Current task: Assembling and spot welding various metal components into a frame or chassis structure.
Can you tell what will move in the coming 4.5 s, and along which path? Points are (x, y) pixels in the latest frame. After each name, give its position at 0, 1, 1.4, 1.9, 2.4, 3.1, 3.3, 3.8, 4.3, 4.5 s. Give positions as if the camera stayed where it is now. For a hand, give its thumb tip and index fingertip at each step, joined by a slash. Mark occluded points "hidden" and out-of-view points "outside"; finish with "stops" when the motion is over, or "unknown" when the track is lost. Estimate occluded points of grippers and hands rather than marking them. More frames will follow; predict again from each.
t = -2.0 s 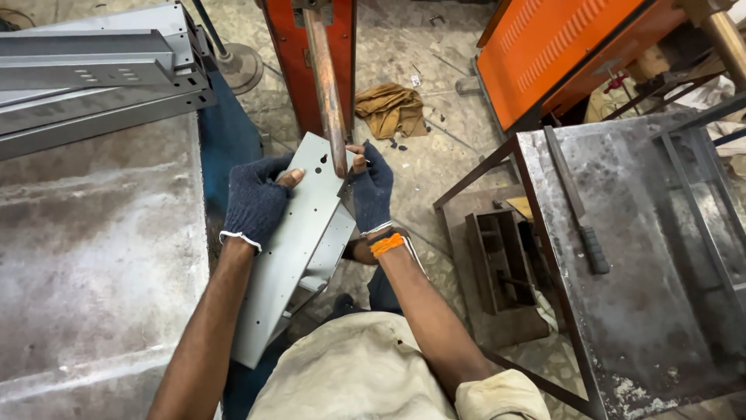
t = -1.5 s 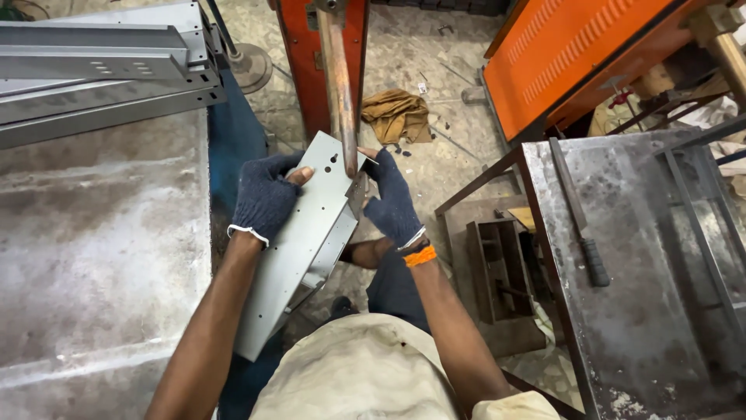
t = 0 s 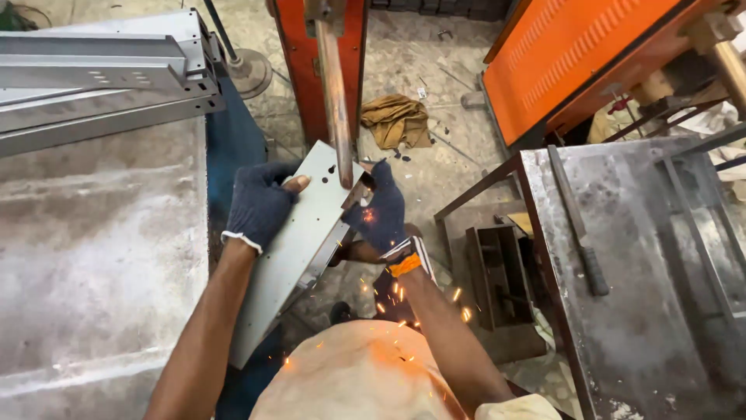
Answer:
gray sheet-metal chassis frame: (291, 251) (295, 245) (256, 243) (253, 246) (269, 252) (301, 326) (314, 334) (389, 361) (433, 315) (460, 308)
small flat metal plate: (366, 163) (363, 174) (361, 178) (358, 177) (360, 180) (383, 235) (397, 235) (440, 240) (484, 244) (484, 214)
left hand: (306, 178)/(301, 172) (307, 168)/(304, 157) (301, 167)/(289, 167) (298, 168)/(283, 174) (298, 174)/(286, 181) (308, 226)/(302, 240) (322, 233)/(312, 256) (443, 283)/(438, 274) (486, 263)/(477, 266) (489, 232)/(477, 239)
right hand: (348, 191)/(360, 167) (351, 195)/(383, 151) (343, 223)/(353, 182) (343, 224)/(349, 185) (349, 228)/(354, 183) (387, 241)/(386, 231) (412, 251)/(416, 246) (461, 278)/(467, 273) (497, 332)/(498, 316) (502, 323)/(513, 313)

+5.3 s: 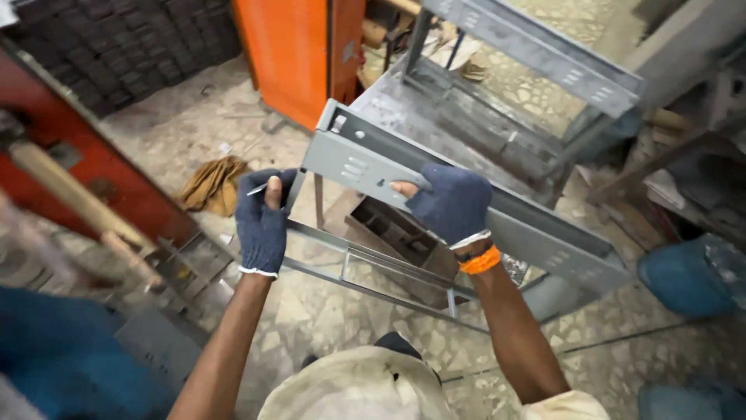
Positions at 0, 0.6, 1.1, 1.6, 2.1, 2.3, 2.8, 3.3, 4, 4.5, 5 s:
gray sheet-metal chassis frame: (449, 239) (475, 170) (480, 137) (469, 130) (484, 119) (496, 113) stops
long metal file with black handle: (388, 169) (388, 169) (388, 169) (388, 169) (388, 169) (388, 169) (387, 168) (363, 188) (163, 325) (120, 363) (107, 379)
small flat metal plate: (258, 189) (307, 132) (377, 123) hidden hidden hidden (349, 133) (293, 218) hidden hidden hidden
left hand: (274, 179)/(278, 178) (324, 116)/(328, 124) (399, 115)/(399, 118) (443, 74)/(441, 86) (446, 97)/(445, 103) (428, 103)/(427, 113) (360, 119)/(361, 126) (311, 209)/(290, 199) outside/(42, 403) outside outside
right hand: (393, 181)/(433, 192) (430, 79)/(460, 84) (456, 93)/(466, 68) (466, 100)/(473, 83) (471, 80)/(485, 66) (472, 83)/(483, 56) (397, 188)/(399, 176) (368, 203)/(370, 198) (203, 303)/(186, 282) (138, 364)/(134, 339) (141, 366)/(136, 347)

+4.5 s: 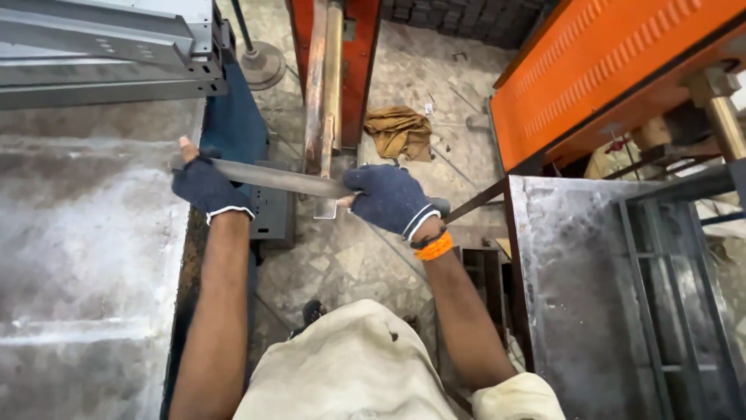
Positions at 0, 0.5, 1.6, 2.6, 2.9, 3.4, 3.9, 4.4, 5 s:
long metal file with black handle: (321, 187) (309, 189) (296, 195) (353, 195) (322, 213) (463, 252) (546, 266) (539, 237) (542, 244)
left hand: (186, 140)/(220, 154) (187, 138)/(215, 155) (182, 137)/(199, 154) (230, 149)/(236, 183) (209, 167)/(218, 195) (403, 218)/(403, 219) (478, 193)/(478, 202) (478, 191)/(481, 199) (441, 206)/(444, 203)
right hand: (341, 201)/(349, 184) (339, 204)/(345, 189) (326, 218)/(332, 203) (379, 213)/(402, 210) (341, 225)/(359, 217) (464, 274)/(476, 264) (542, 273)/(546, 276) (537, 250)/(546, 246) (498, 229)/(509, 218)

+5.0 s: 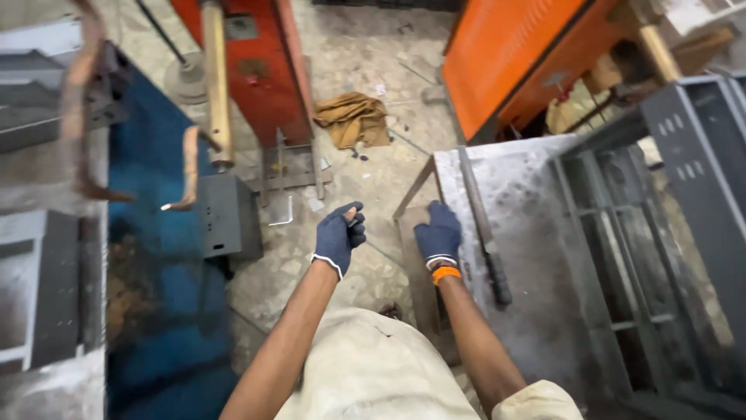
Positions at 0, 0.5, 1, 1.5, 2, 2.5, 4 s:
gray sheet-metal chassis frame: (37, 292) (37, 292) (37, 292) (37, 292) outside (4, 282) (362, 244)
small flat metal plate: hidden (262, 242) (240, 263) hidden hidden hidden hidden
left hand: (352, 209)/(358, 204) (256, 220)/(270, 226) (244, 246)/(254, 248) (180, 230)/(203, 241) (53, 250)/(50, 249) (58, 259)/(55, 270) (341, 267)/(341, 256)
right hand: (422, 222)/(432, 209) (282, 242)/(287, 240) (259, 209)/(212, 238) (208, 212)/(201, 233) (176, 230)/(175, 240) (205, 251)/(205, 255) (359, 223)/(368, 236)

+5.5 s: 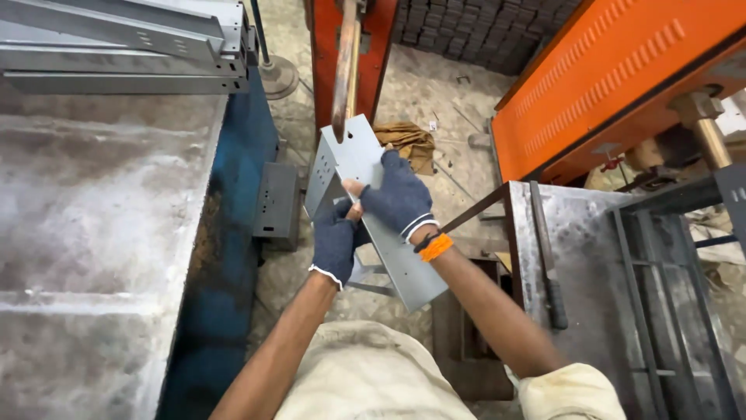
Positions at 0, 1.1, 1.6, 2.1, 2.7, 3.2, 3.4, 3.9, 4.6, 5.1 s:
gray sheet-metal chassis frame: (371, 222) (319, 180) (318, 179) (332, 175) (329, 173) (334, 180) (338, 178) (323, 165) stops
small flat metal plate: hidden (286, 167) (288, 144) (314, 127) (319, 124) (320, 129) (318, 129) (307, 128) (308, 131) (315, 129)
left hand: (359, 204)/(367, 204) (298, 201)/(291, 165) (291, 150)/(293, 156) (307, 130)/(313, 118) (334, 180)/(333, 135) (341, 178)/(327, 145) (342, 176)/(325, 144) (295, 137)/(299, 112) (307, 134)/(308, 124) (317, 129)/(321, 115)
right hand: (351, 181)/(382, 155) (345, 210)/(393, 156) (344, 209)/(395, 156) (342, 206)/(396, 155) (345, 208)/(395, 154) (333, 187)/(389, 149) (334, 182)/(393, 144) (339, 189)/(390, 146) stops

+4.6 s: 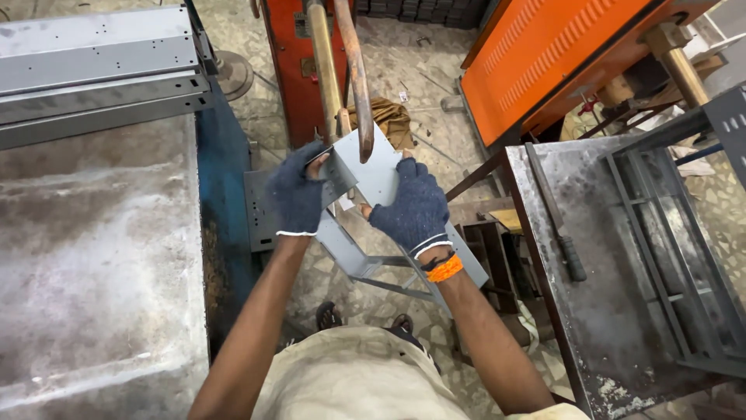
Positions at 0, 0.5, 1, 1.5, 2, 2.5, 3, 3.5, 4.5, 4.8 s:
gray sheet-metal chassis frame: (388, 216) (388, 214) (392, 218) (392, 219) (398, 227) (406, 228) (401, 223) (403, 222) (415, 226) (416, 225)
left hand: (319, 158)/(318, 147) (330, 152)/(330, 134) (358, 173)/(335, 141) (363, 192)/(340, 143) (368, 183)/(339, 150) (374, 190)/(337, 153) (373, 185)/(342, 153) (371, 182)/(341, 145) (373, 188)/(343, 161) (381, 188)/(348, 160)
right hand: (365, 212)/(408, 152) (364, 211)/(406, 154) (366, 209)/(409, 158) (365, 210)/(401, 168) (366, 212)/(412, 155) (370, 212)/(404, 167) (367, 216)/(412, 163) (372, 211)/(405, 167) (378, 218)/(410, 171) (382, 215)/(413, 165)

